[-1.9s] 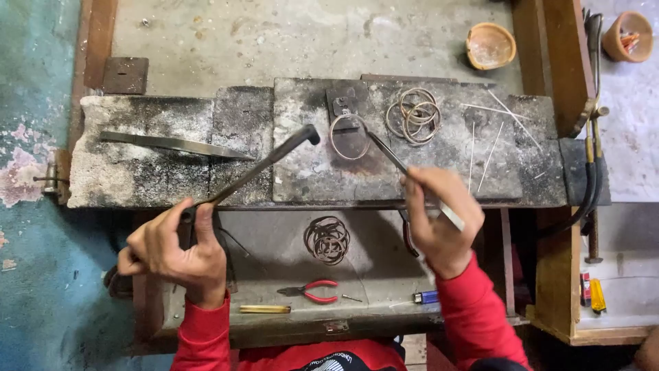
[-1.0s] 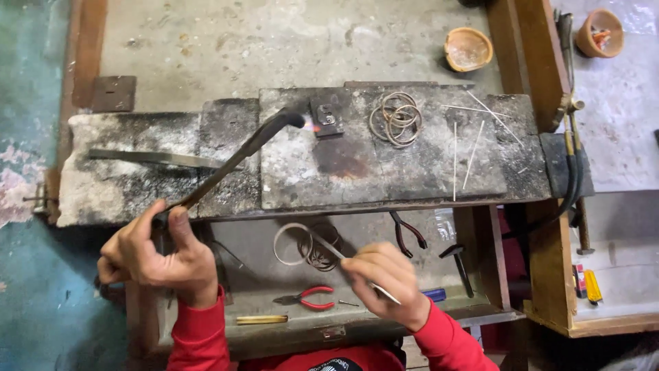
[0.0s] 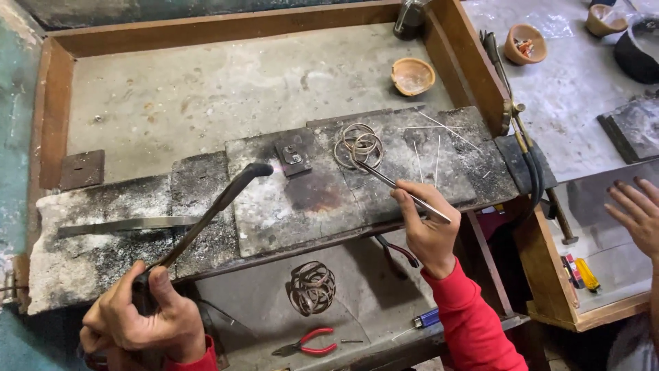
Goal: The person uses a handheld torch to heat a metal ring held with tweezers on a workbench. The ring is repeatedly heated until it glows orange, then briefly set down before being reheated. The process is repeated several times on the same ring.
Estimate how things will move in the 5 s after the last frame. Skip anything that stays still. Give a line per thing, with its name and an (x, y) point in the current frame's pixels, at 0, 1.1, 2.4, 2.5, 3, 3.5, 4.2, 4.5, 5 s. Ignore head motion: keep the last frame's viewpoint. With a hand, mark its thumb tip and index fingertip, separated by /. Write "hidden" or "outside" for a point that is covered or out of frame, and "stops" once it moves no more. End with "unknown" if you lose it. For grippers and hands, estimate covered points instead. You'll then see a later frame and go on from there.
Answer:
gas torch: (201, 225) (213, 225) (228, 234) (226, 235) (205, 238) (238, 232) (228, 228) (244, 228) (230, 227)
steel tweezers: (402, 191) (368, 192) (378, 207) (379, 208) (366, 239) (357, 238) stops
metal ring: (364, 150) (312, 202) (306, 194) stops
left hand: (158, 272)/(142, 267) (164, 272)/(151, 263) (194, 270)/(166, 261) (191, 272)/(164, 262) (152, 282)/(136, 278) (194, 269)/(177, 262) (190, 269)/(165, 261) (209, 262)/(183, 255) (185, 268)/(164, 263)
right hand: (398, 193)/(399, 184) (362, 199)/(358, 186) (384, 211)/(379, 200) (383, 212)/(380, 200) (370, 244)/(364, 237) (358, 241)/(356, 233) (362, 236)/(361, 231) stops

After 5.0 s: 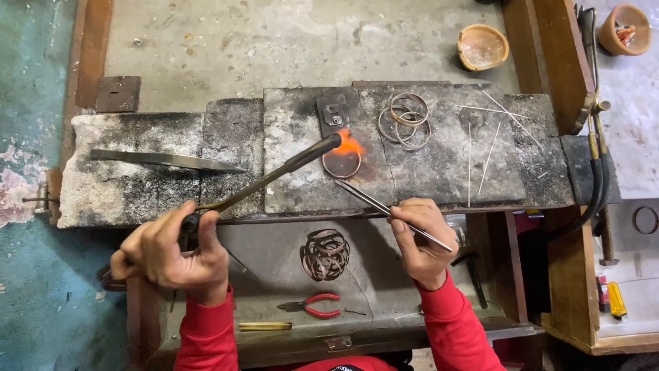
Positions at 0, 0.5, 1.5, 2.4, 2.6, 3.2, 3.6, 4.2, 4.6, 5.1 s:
gas torch: (262, 182) (247, 200) (243, 202) (267, 177) (279, 178) (275, 189) (259, 193) (283, 174) (254, 173) (251, 201)
left hand: (212, 216)/(191, 206) (187, 235)/(170, 225) (178, 238)/(166, 230) (213, 209)/(196, 198) (223, 207)/(205, 197) (214, 214)/(199, 204) (195, 218)/(177, 212) (233, 201)/(211, 193) (198, 209)/(177, 199) (189, 232)/(171, 223)
right hand: (397, 220)/(394, 213) (405, 223)/(400, 213) (408, 222)/(406, 214) (410, 223)/(405, 215) (409, 224)/(405, 215) (407, 224)/(404, 215) (412, 225)/(407, 215) (410, 226)/(406, 216) (410, 225)/(405, 215) (394, 223)/(398, 219)

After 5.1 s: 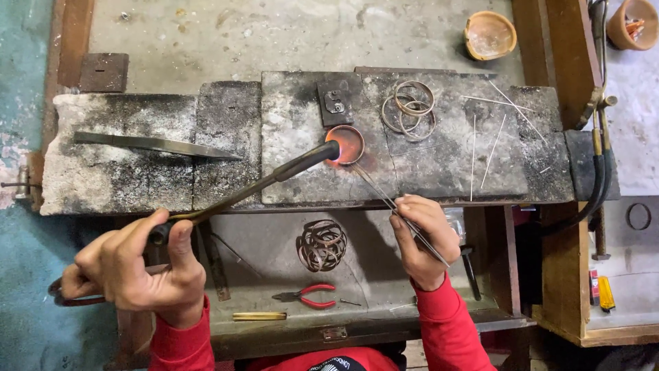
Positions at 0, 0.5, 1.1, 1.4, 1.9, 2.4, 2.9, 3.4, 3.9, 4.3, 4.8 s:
gas torch: (247, 191) (253, 190) (250, 170) (249, 166) (235, 184) (244, 197) (235, 186) (272, 164) (277, 164) (245, 179) (277, 176)
left hand: (181, 224)/(162, 214) (185, 222)/(169, 215) (188, 205)/(170, 198) (185, 203)/(168, 196) (160, 223)/(144, 216) (172, 233)/(154, 224) (167, 222)/(151, 214) (215, 193)/(194, 184) (220, 193)/(201, 182) (179, 210)/(165, 206) (217, 205)/(200, 195)
right hand: (395, 216)/(400, 212) (385, 217)/(387, 212) (383, 218)/(386, 215) (383, 221)/(387, 217) stops

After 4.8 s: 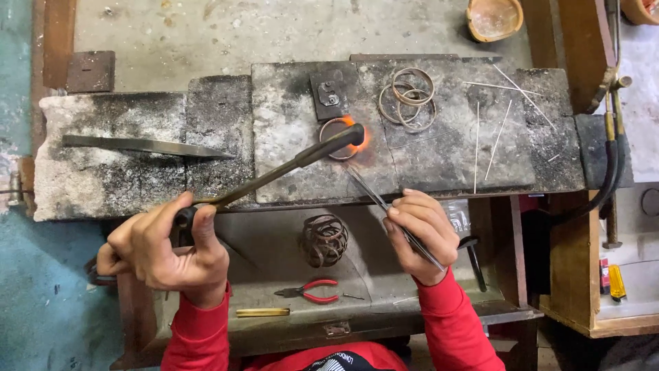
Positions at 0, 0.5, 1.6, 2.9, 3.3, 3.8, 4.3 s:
gas torch: (270, 176) (240, 187) (187, 158) (200, 171) (199, 173) (237, 161) (255, 166)
steel tweezers: (394, 217) (399, 217) (445, 174) (500, 135) (480, 128) (399, 160) (415, 196)
metal ring: (340, 139) (340, 139) (381, 98) (424, 93) (416, 91) (329, 153) (334, 150)
left hand: (208, 210)/(191, 199) (171, 222)/(152, 215) (135, 214)/(119, 204) (150, 218)/(133, 210) (146, 220)/(130, 211) (179, 195)/(160, 186) (196, 196)/(172, 185)
right hand: (388, 219)/(390, 216) (393, 218)/(397, 212) (440, 170)/(448, 174) (491, 132)/(496, 117) (471, 125)/(472, 114) (396, 169)/(394, 158) (418, 204)/(416, 192)

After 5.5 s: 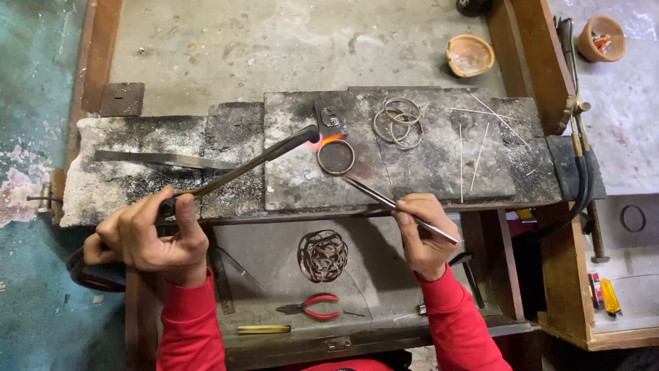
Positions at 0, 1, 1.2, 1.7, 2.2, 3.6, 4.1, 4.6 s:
gas torch: (240, 171) (270, 180) (257, 175) (234, 182) (226, 182) (266, 183) (256, 184) (276, 181)
steel tweezers: (401, 210) (403, 196) (402, 204) (401, 203) (398, 203) (410, 199) stops
left hand: (185, 198)/(169, 192) (216, 203)/(201, 195) (203, 199)/(190, 194) (173, 202)/(164, 197) (164, 206)/(155, 200) (210, 204)/(197, 195) (195, 203)/(181, 199) (222, 202)/(204, 195)
right hand: (403, 212)/(400, 207) (411, 203)/(406, 194) (407, 209)/(404, 202) (408, 212)/(404, 199) (404, 211)/(402, 200) (421, 209)/(416, 197) stops

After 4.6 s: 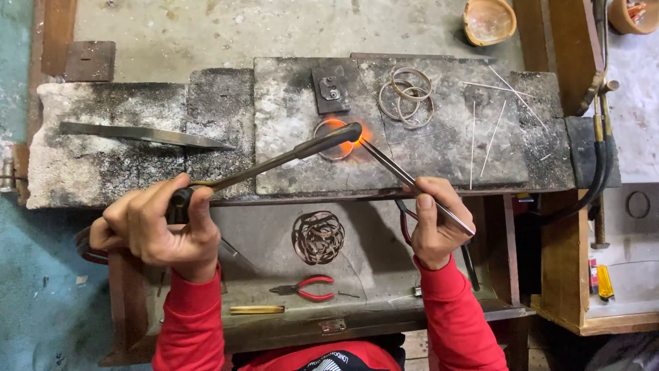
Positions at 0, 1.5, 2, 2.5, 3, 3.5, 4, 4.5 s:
gas torch: (268, 165) (239, 171) (246, 171) (213, 162) (216, 159) (223, 165) (219, 159) (257, 145)
steel tweezers: (417, 187) (399, 202) (398, 200) (393, 199) (391, 198) (392, 199) (392, 199) (397, 199)
left hand: (205, 190)/(183, 181) (164, 193)/(154, 185) (172, 194)/(157, 187) (137, 188)/(124, 185) (144, 186)/(129, 183) (147, 191)/(133, 186) (148, 184)/(135, 182) (197, 181)/(176, 170)
right hand: (426, 197)/(421, 182) (393, 201)/(395, 197) (393, 199)/(393, 197) (389, 200)/(391, 195) (389, 199)/(389, 195) (389, 198)/(388, 196) (388, 198)/(389, 196) (393, 200)/(394, 196)

